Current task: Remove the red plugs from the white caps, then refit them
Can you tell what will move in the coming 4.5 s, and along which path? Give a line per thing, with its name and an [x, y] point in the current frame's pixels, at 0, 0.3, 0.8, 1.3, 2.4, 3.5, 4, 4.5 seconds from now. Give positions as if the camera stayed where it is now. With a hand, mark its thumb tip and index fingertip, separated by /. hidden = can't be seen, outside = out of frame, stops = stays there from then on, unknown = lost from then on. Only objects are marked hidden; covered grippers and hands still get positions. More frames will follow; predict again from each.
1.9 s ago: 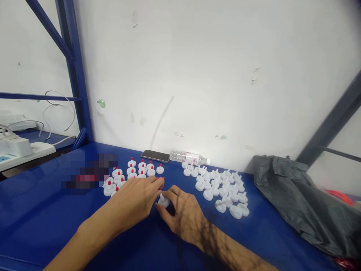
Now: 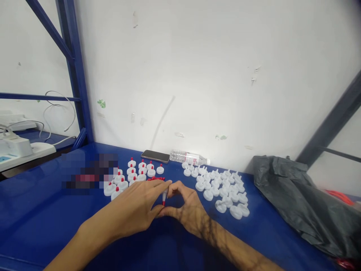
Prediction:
small red plug: hidden hidden hidden [150, 197] hidden [168, 205] [166, 208] [167, 205]
left hand: [161, 205]/[171, 185] [163, 207]/[172, 191] [158, 187]/[160, 193] unknown
right hand: [157, 209]/[170, 198] [159, 208]/[176, 208] [163, 197]/[169, 197] [193, 177]/[196, 177] [171, 201]/[167, 178] [161, 215]/[164, 176] [159, 217]/[162, 178] [158, 215]/[162, 184]

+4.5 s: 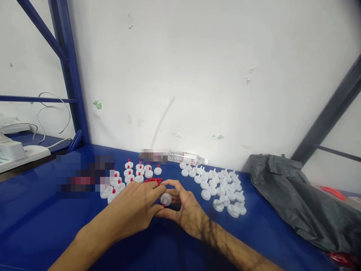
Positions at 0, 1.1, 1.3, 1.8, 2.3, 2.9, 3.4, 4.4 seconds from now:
white nozzle cap: [166, 199] [173, 166] stops
white nozzle cap: [184, 172] [184, 172] [181, 178] [173, 191] [166, 201] [166, 200] [165, 200] hidden
small red plug: [164, 205] [174, 161] stops
left hand: [157, 206]/[162, 199] [148, 195]/[151, 192] [143, 199]/[148, 187] [143, 197]/[148, 196] [143, 199]/[147, 200] [149, 192]/[154, 196] unknown
right hand: [155, 216]/[159, 185] [177, 186]/[175, 187] [180, 182]/[180, 172] [172, 189]/[169, 179] [164, 206]/[162, 199] [163, 206]/[161, 196] [162, 206]/[160, 193] [169, 214]/[155, 214]

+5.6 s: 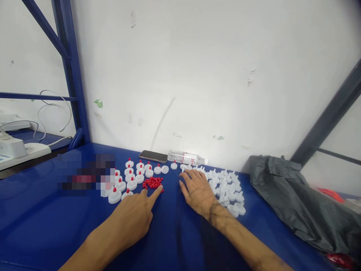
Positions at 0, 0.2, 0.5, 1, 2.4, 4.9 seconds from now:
white nozzle cap: [184, 167] [183, 169] [181, 171] [175, 173] [169, 173] [170, 185]
left hand: [146, 209]/[161, 187] [146, 209]/[162, 187] [147, 207]/[163, 191] [143, 200]/[153, 197] [137, 194]/[146, 190] [163, 194]/[168, 196]
right hand: [182, 180]/[179, 176] [179, 178]/[177, 167] [182, 179]/[178, 170] [180, 181]/[177, 173] [174, 181]/[170, 168] [168, 187]/[164, 190]

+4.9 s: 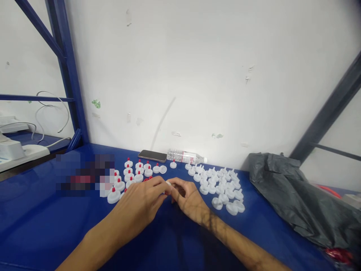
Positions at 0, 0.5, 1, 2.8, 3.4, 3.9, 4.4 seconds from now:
white nozzle cap: [169, 184] [163, 192] [164, 194] hidden hidden [134, 193] [134, 193]
white nozzle cap: [204, 190] [204, 190] [204, 190] [202, 190] [188, 209] [176, 202] [179, 201]
small red plug: hidden [164, 202] [165, 203] hidden hidden [135, 187] [135, 187]
left hand: [162, 193]/[167, 195] [163, 204]/[168, 182] [162, 204]/[168, 185] [136, 200]/[146, 199] unknown
right hand: [167, 186]/[163, 189] [156, 212]/[158, 192] [156, 217]/[158, 195] [204, 181]/[203, 183] [186, 211]/[182, 206] [175, 207]/[169, 186] [175, 213]/[175, 188]

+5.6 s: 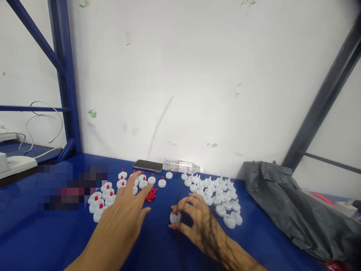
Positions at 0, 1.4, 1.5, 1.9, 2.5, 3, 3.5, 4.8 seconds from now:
white nozzle cap: [175, 218] [173, 191] stops
white nozzle cap: hidden [193, 204] [193, 205] [188, 205] [176, 218] [180, 209] [185, 201] [186, 204]
small red plug: [177, 213] [175, 185] stops
small red plug: hidden hidden hidden hidden [168, 213] hidden hidden [188, 197]
right hand: [169, 226]/[172, 212] [190, 204]/[191, 198] [190, 205]/[193, 199] [185, 206]/[190, 203] [174, 226]/[171, 208] [170, 239]/[164, 211] [182, 204]/[180, 195] [202, 192]/[200, 188]

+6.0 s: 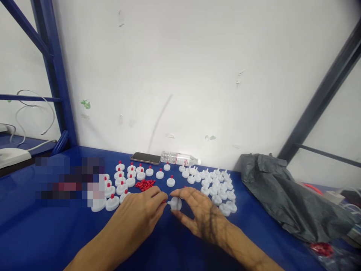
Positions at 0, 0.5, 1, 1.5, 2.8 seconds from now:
white nozzle cap: [175, 203] [174, 200] [182, 190] [190, 181] [190, 190]
right hand: [176, 211]/[169, 196] [174, 211]/[172, 188] [172, 213]/[171, 189] [191, 180]/[189, 176] [191, 186]/[188, 177]

